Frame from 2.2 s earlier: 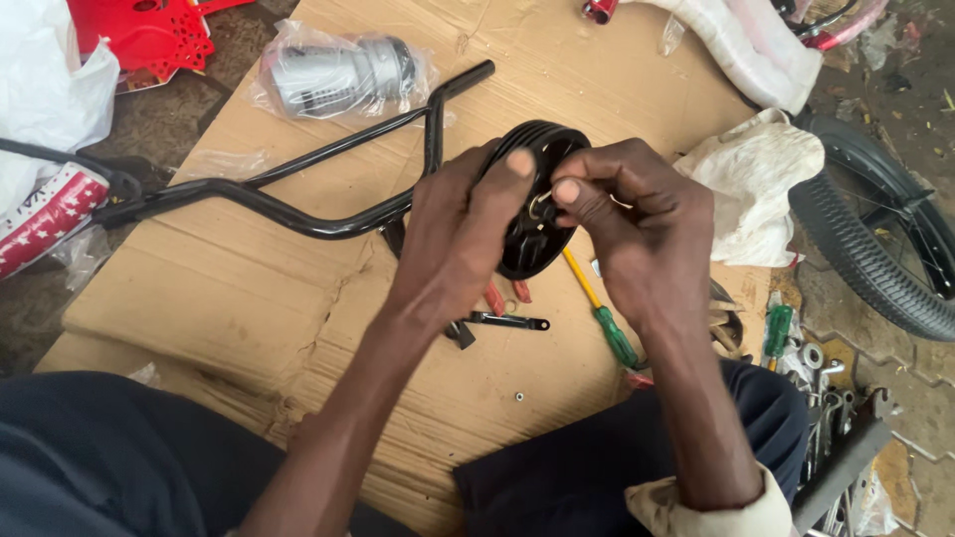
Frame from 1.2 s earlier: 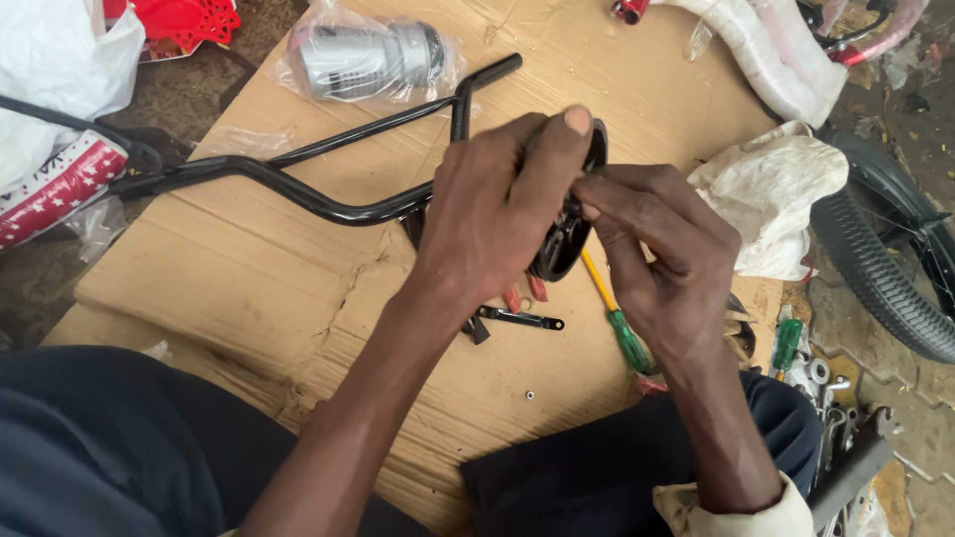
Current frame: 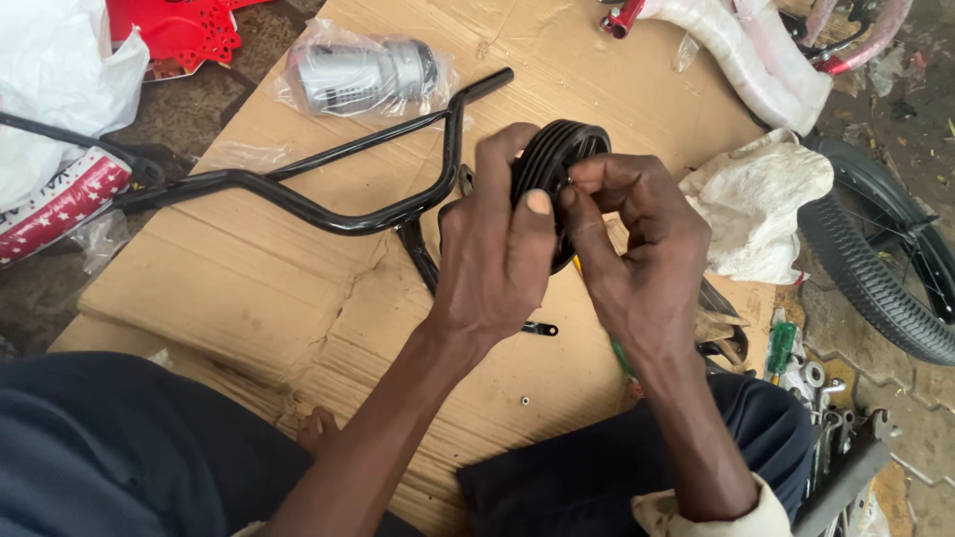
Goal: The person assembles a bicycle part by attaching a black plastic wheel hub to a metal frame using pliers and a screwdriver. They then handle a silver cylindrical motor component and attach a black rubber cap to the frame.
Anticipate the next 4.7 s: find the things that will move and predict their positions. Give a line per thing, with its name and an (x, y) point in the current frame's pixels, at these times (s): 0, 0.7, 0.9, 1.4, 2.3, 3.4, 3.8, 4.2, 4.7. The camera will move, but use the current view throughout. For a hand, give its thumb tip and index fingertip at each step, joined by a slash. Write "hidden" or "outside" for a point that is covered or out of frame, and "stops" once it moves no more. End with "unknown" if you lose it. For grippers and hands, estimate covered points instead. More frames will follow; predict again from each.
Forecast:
black training wheel with metal bracket: (561, 188) (545, 229) (552, 222) (526, 196) (554, 195) (566, 167) (554, 181) stops
red-handled pliers: (509, 301) (509, 301) (509, 301) (509, 301) (509, 301) (722, 254) (699, 231) (691, 214) (693, 253)
left hand: (538, 179)/(536, 128) (553, 158)/(521, 178) (520, 144)/(524, 200) (533, 83)/(496, 166) (607, 100)/(560, 146) (541, 83)/(564, 58) (529, 87)/(554, 107) (535, 104)/(566, 106) (533, 94)/(568, 104)
right hand: (572, 203)/(579, 184) (558, 217)/(555, 203) (566, 217)/(560, 208) (548, 227)/(543, 190) (576, 246)/(593, 204) (681, 313)/(717, 218) (706, 288)/(721, 207) (714, 257)/(728, 186) (712, 305)/(708, 211)

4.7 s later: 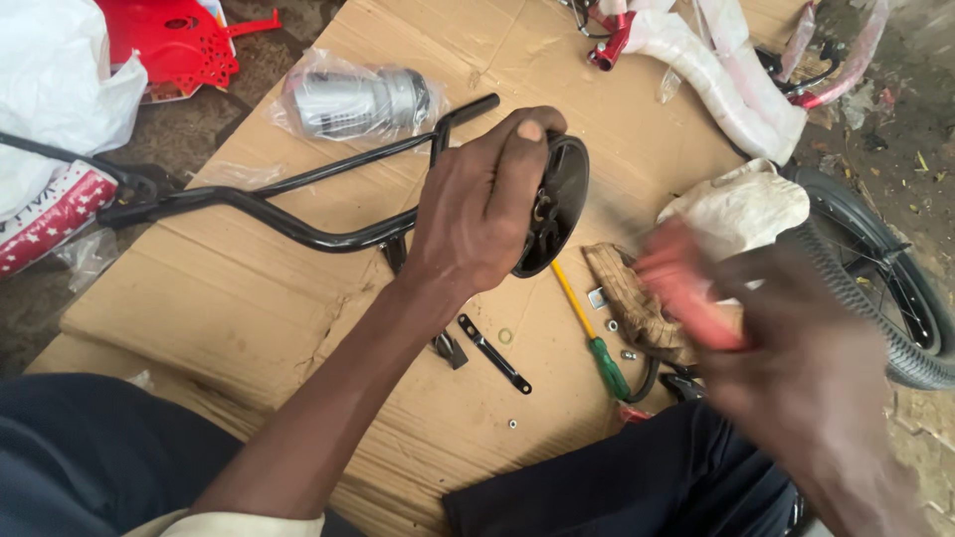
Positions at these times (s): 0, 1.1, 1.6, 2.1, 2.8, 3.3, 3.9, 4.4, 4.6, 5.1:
black training wheel with metal bracket: (548, 206) (547, 204) (538, 195) (523, 193) (565, 218) (567, 221) (576, 229) (506, 197) (509, 206) (536, 224)
red-handled pliers: (671, 272) (644, 292) (652, 291) (645, 306) (744, 291) (648, 309) (838, 313) (615, 374) (575, 392) (608, 364)
left hand: (526, 118)/(560, 128) (525, 112)/(554, 126) (526, 108)/(546, 129) (512, 101)/(543, 135) (545, 142)/(534, 193) (551, 149)/(541, 195) (568, 152)/(550, 202) (517, 178)/(526, 155) (510, 202)/(527, 127) (544, 205)/(554, 156)
right hand: (699, 323)/(694, 231) (679, 359)/(678, 264) (657, 352)/(665, 282) (633, 369)/(630, 325) (692, 349)/(775, 264) (651, 367)/(700, 256) (731, 360)/(813, 271) (640, 417)/(607, 374) (613, 425)/(564, 388) (641, 388)/(572, 359)

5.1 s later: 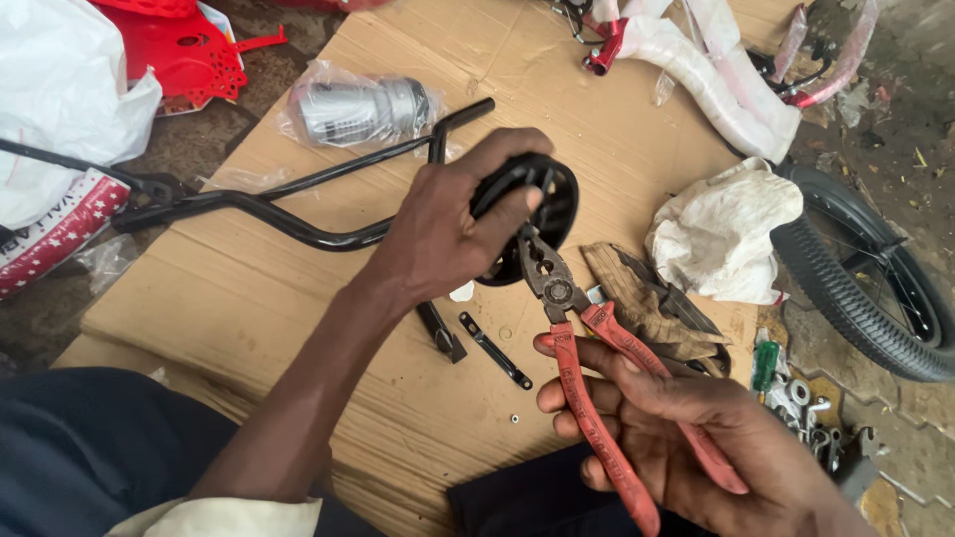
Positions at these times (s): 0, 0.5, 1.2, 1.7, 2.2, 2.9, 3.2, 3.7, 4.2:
black training wheel with metal bracket: (525, 218) (528, 259) (513, 181) (541, 216) (546, 228) (566, 240) (573, 218) (568, 217) (542, 229)
red-handled pliers: (594, 346) (591, 386) (552, 384) (594, 378) (609, 365) (636, 358) (638, 319) (675, 249) (619, 330)
left hand: (531, 199)/(540, 153) (562, 242)/(561, 224) (482, 138)/(478, 105) (526, 186)/(519, 146) (536, 209)/(531, 164) (558, 231)/(547, 183) (572, 210)/(558, 152) (573, 187)/(566, 143) (553, 181)/(537, 209)
right hand: (626, 368)/(564, 347) (636, 423)/(570, 402) (558, 403)/(536, 382) (618, 406)/(568, 381) (643, 371)/(576, 363) (646, 360)/(603, 367) (638, 360)/(641, 360) (718, 287)/(703, 213) (624, 380)/(629, 313)

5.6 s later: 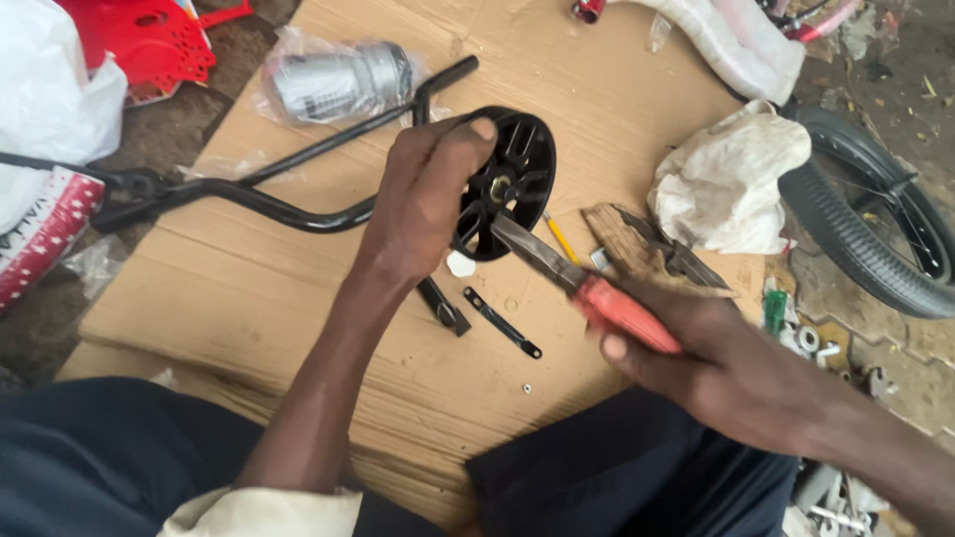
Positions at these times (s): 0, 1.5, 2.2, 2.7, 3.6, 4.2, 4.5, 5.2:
black training wheel with metal bracket: (501, 185) (485, 280) (484, 317) (487, 286) (486, 260) (484, 252) (484, 259) (487, 242)
red-handled pliers: (591, 292) (582, 368) (565, 409) (515, 424) (547, 386) (542, 380) (536, 381) (541, 370)
left hand: (483, 122)/(479, 175) (444, 167)/(450, 151) (478, 209)/(490, 191) (475, 173)/(505, 148) (464, 157)/(491, 142) (467, 154)/(491, 144) (474, 159)/(499, 149) (472, 149)/(491, 135)
right hand: (628, 342)/(621, 306) (583, 422)/(576, 371) (574, 447)/(566, 464) (549, 457)/(509, 443) (597, 406)/(505, 397) (591, 386)/(489, 382) (587, 389)/(483, 381) (582, 403)/(496, 391)

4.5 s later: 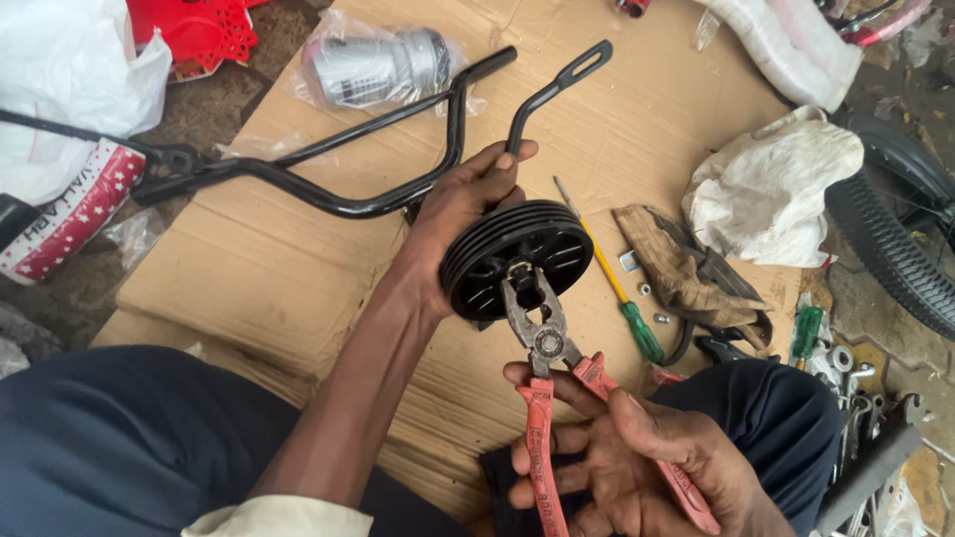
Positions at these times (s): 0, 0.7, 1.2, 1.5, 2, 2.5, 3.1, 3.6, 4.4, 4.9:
black training wheel with metal bracket: (516, 260) (521, 243) (517, 261) (517, 271) (518, 270) (520, 281) (521, 281) (525, 291) (472, 138) (477, 135)
red-handled pliers: (567, 388) (579, 366) (583, 390) (576, 398) (583, 394) (576, 399) (574, 397) (567, 401) (564, 349) (563, 318)
white plastic hub cap: hidden hidden hidden hidden hidden hidden hidden hidden (476, 258) (563, 222)
left hand: (514, 158)/(538, 149) (512, 148)/(531, 135) (519, 164)/(536, 162) (526, 161)/(542, 156) (522, 162)/(538, 159) (538, 167)/(550, 152) (536, 171)/(538, 155) (533, 182)/(526, 152) (394, 38)/(441, 45) (421, 71)/(476, 85)
right hand: (622, 400)/(511, 383) (615, 414)/(523, 394) (640, 397)/(546, 395) (637, 396)/(541, 403) (630, 412)/(569, 396) (633, 390)/(553, 397) (612, 410)/(542, 390) (573, 404)/(532, 392) (531, 296)/(520, 237) (549, 243)/(563, 210)

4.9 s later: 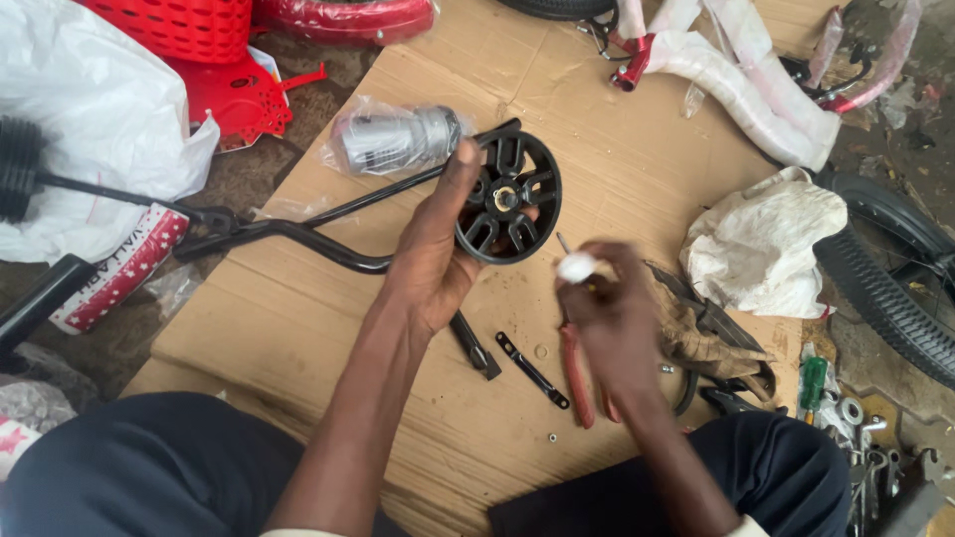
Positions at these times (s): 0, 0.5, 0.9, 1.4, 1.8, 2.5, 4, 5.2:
black training wheel with metal bracket: (503, 197) (544, 204) (570, 207) (578, 212) (579, 214) (582, 235) (577, 222) (506, 208)
white plastic hub cap: (576, 268) (559, 206) (579, 219) (591, 213) (589, 217) (583, 255) (571, 237) (503, 209)
left hand: (461, 150)/(501, 157) (499, 159)/(502, 204) (531, 167)/(572, 199) (544, 172)/(566, 181) (547, 176)/(577, 193) (614, 296)/(603, 255) (613, 243)/(566, 190) (441, 143)/(491, 173)
right hand: (564, 287)/(576, 258) (550, 235)/(574, 195) (570, 245)/(587, 204) (587, 234)/(606, 205) (587, 234)/(603, 220) (599, 263)/(611, 180) (585, 257)/(604, 192) (564, 358)/(600, 338)

